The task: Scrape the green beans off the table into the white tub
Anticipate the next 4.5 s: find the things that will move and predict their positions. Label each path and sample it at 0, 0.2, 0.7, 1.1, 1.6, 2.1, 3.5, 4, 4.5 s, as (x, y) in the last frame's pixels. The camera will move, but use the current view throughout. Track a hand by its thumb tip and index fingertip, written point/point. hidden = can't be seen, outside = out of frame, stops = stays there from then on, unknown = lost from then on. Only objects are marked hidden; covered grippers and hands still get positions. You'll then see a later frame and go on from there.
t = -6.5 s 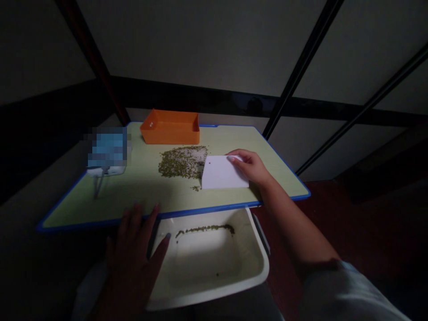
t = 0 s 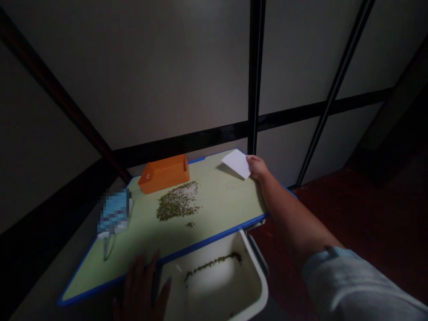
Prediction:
white plastic scraper: hidden (240, 162) (239, 168) (243, 159) (247, 153) (241, 154) (235, 161) (235, 167) (238, 177)
left hand: (156, 275)/(155, 256) (157, 276)/(155, 257) (160, 288)/(158, 260) (156, 276)/(158, 256) (156, 278)/(153, 256) (160, 271)/(161, 254) unknown

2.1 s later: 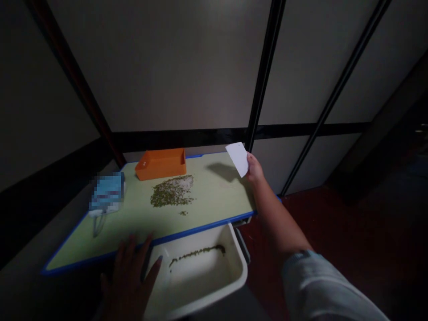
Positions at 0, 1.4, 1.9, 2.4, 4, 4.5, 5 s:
white plastic scraper: (238, 158) (232, 163) (231, 168) (234, 177) (207, 185) (207, 186) (166, 203)
right hand: (245, 154)/(245, 153) (238, 156)/(239, 157) (235, 160)/(237, 161) (231, 168)/(231, 167) (205, 172)/(204, 174) (205, 176)/(205, 177) (140, 198)/(133, 191)

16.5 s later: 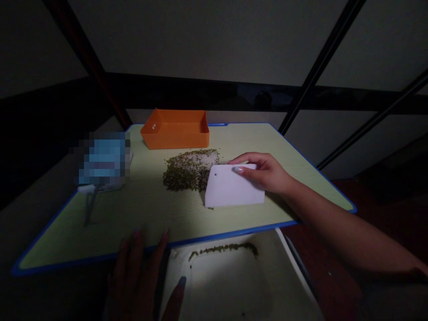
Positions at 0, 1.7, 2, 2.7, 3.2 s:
white plastic scraper: (233, 186) (234, 204) (237, 187) (244, 182) (243, 184)
right hand: (231, 173)/(226, 168) (231, 188)/(222, 182) (240, 170)/(233, 164) stops

